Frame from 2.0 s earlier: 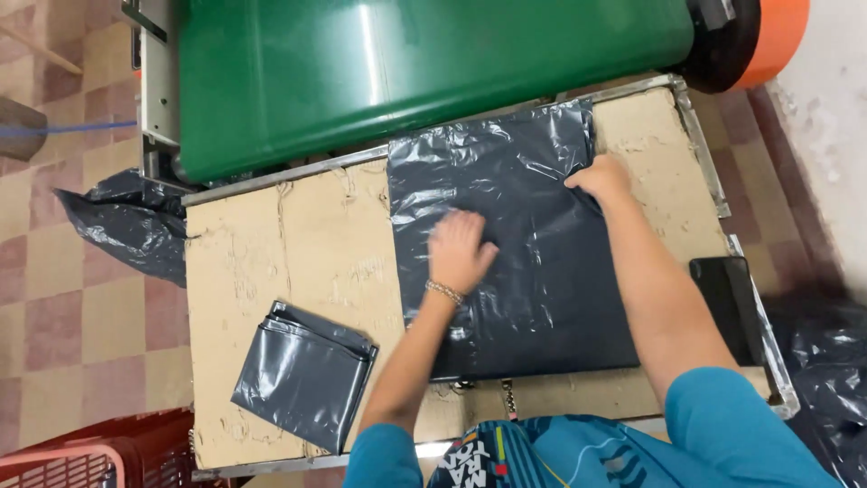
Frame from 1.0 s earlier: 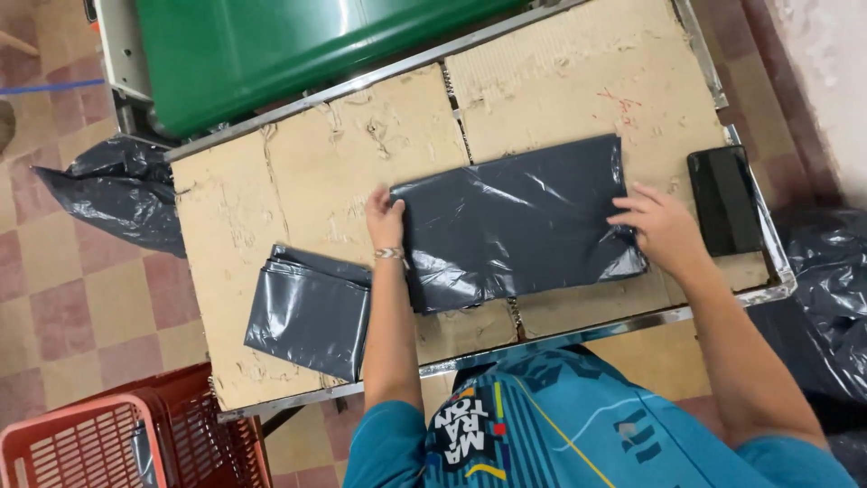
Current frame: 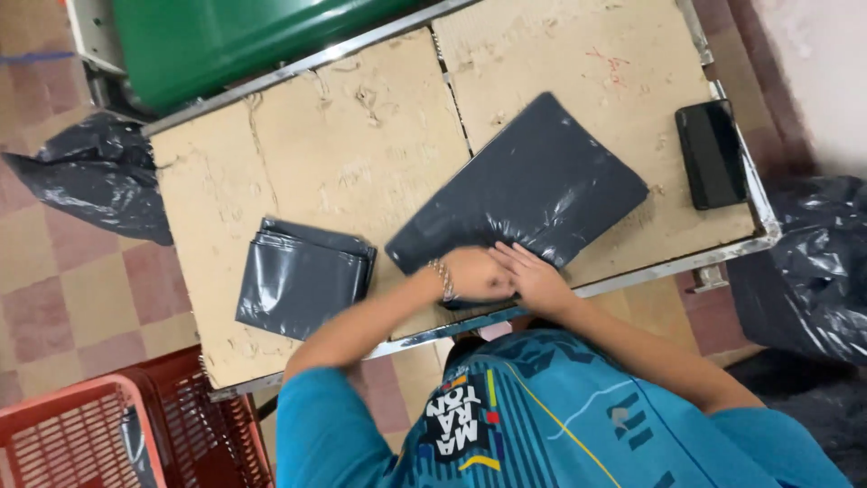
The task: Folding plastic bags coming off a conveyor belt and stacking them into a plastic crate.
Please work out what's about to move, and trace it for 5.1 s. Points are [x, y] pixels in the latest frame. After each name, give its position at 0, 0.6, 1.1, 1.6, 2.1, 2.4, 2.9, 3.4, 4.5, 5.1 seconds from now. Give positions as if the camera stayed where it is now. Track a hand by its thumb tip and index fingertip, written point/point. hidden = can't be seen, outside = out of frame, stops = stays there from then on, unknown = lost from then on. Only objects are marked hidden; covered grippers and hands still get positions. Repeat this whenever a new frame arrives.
black plastic bag bundle: [522, 201] [567, 189] [585, 206] [485, 232] [305, 259] [302, 271] [296, 275] [219, 336] [124, 471] [124, 471]
black plastic bag bundle: [305, 278] [305, 278] [305, 278] [306, 273] [332, 292] hidden hidden hidden hidden hidden
black plastic bag bundle: hidden hidden hidden hidden hidden hidden hidden hidden [87, 12] [164, 25]
left hand: [513, 296]/[501, 291] [505, 171]/[489, 165] [537, 201]/[521, 201] [246, 285]/[218, 278] [251, 257]/[248, 254] [200, 271]/[219, 268] [270, 279]/[228, 268] [135, 398]/[108, 396] [198, 181]/[222, 174] [217, 115]/[241, 143]
right hand: [506, 301]/[492, 264] [585, 228]/[595, 229] [623, 222]/[644, 196] [498, 232]/[515, 229] [309, 274]/[327, 261] [305, 279]/[329, 263] [303, 365]/[281, 327] [249, 313]/[248, 300] [429, 123]/[420, 126] [468, 25]/[468, 38]

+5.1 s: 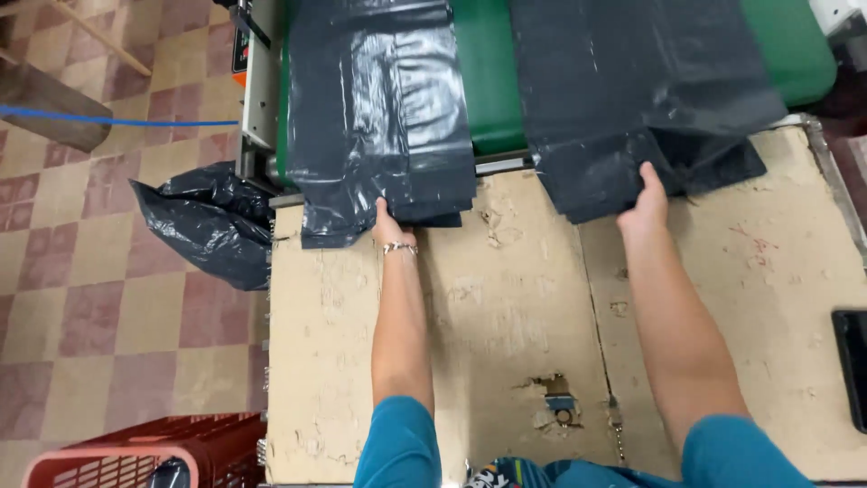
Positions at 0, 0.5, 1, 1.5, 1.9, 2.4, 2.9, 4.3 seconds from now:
black plastic bag bundle: [379, 115] [374, 287] [360, 355] [372, 340] [380, 368] [388, 369] [350, 401] [406, 279]
black plastic bag bundle: [643, 95] [660, 223] stops
left hand: [378, 188]/[381, 213] [375, 344]/[387, 342] [305, 366]/[296, 367] [314, 328]/[302, 313] [321, 384]/[306, 388] [325, 398]/[319, 405] [405, 487]/[372, 428] [324, 255]/[319, 261]
right hand: [644, 155]/[633, 163] [605, 365]/[584, 366] [472, 350]/[492, 339] [495, 339]/[498, 333] [507, 377]/[523, 364] [510, 372]/[525, 364] [464, 408]/[475, 361] [460, 192]/[486, 175]

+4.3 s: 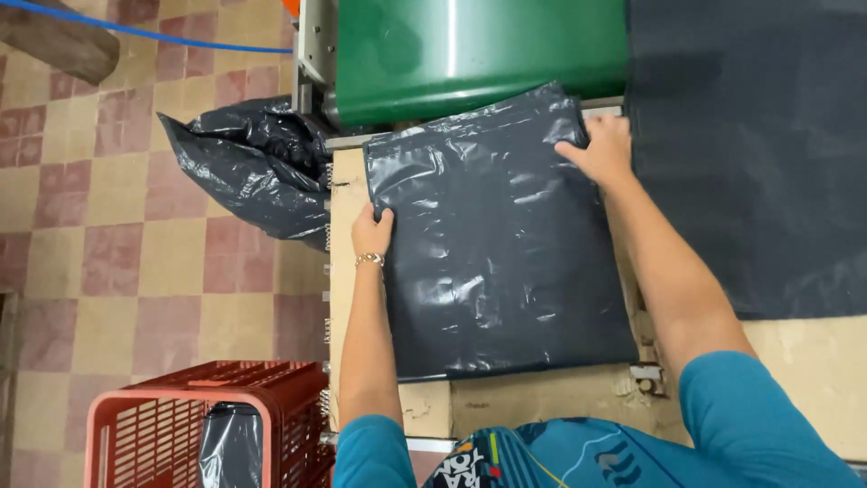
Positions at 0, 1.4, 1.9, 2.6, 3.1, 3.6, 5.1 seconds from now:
black plastic bag bundle: [494, 241] [497, 290] [501, 307] [515, 326] [490, 334] stops
black plastic bag bundle: [752, 156] [752, 156] [752, 156] [752, 156] [752, 156] [697, 147] [772, 351]
left hand: [390, 210]/[382, 215] [389, 266]/[366, 259] [459, 332]/[420, 294] [442, 307]/[456, 302] [429, 315]/[418, 305] [675, 269]/[656, 253] outside
right hand: [555, 147]/[584, 129] [580, 355]/[585, 327] [541, 271]/[559, 233] [552, 366]/[551, 366] [673, 369]/[666, 355] outside outside

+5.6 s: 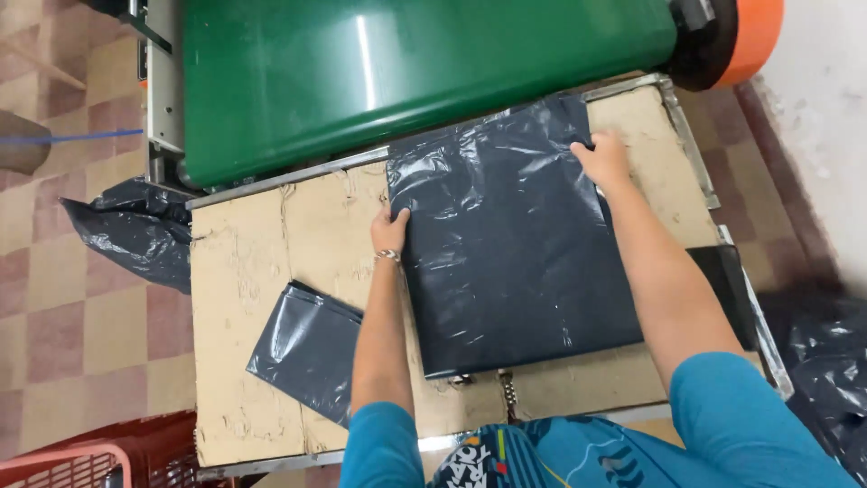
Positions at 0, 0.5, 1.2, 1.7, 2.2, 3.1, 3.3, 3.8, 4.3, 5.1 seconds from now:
black plastic bag bundle: [508, 237] [514, 234] [525, 289] [525, 294] [546, 311] [565, 321] [585, 303] [597, 305] [350, 344] [320, 346]
left hand: [411, 207]/[399, 202] [441, 209]/[408, 191] [387, 245]/[428, 243] [438, 305]/[407, 284] [523, 404]/[509, 397] [539, 266]/[539, 312] [527, 261]/[531, 267] [548, 275]/[539, 265] [252, 364]/[236, 363] [289, 353]/[252, 331]
right hand: [574, 143]/[586, 155] [561, 151]/[585, 136] [630, 296]/[630, 299] [628, 321]/[630, 319] [520, 408]/[519, 380] [560, 408]/[546, 385] [627, 355]/[600, 348] [617, 345]/[605, 344] [382, 379]/[389, 348] [300, 447]/[285, 411]

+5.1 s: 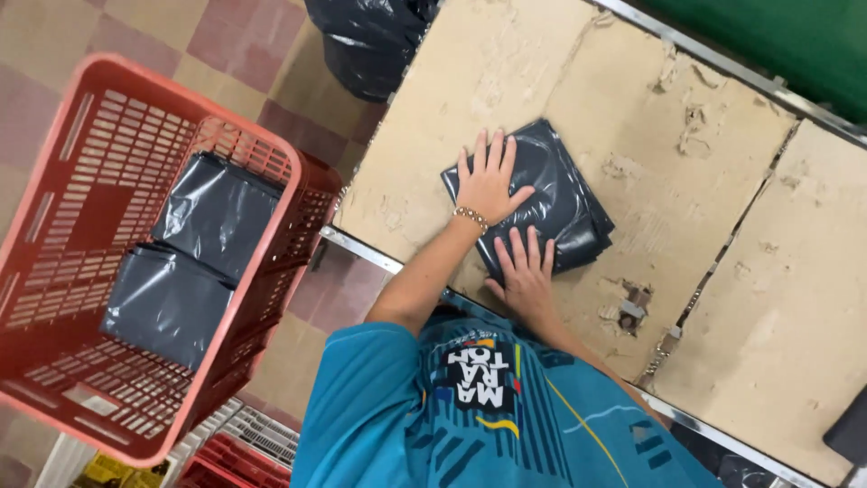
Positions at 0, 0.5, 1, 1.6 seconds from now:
black plastic bag bundle: [535, 201] [539, 235] [102, 271] [149, 315]
left hand: [534, 190]/[513, 140] [535, 208]/[538, 184] outside [110, 263]/[105, 271]
right hand: [483, 279]/[495, 240] [577, 250]/[612, 202] [223, 250]/[223, 216] [177, 316]/[187, 290]

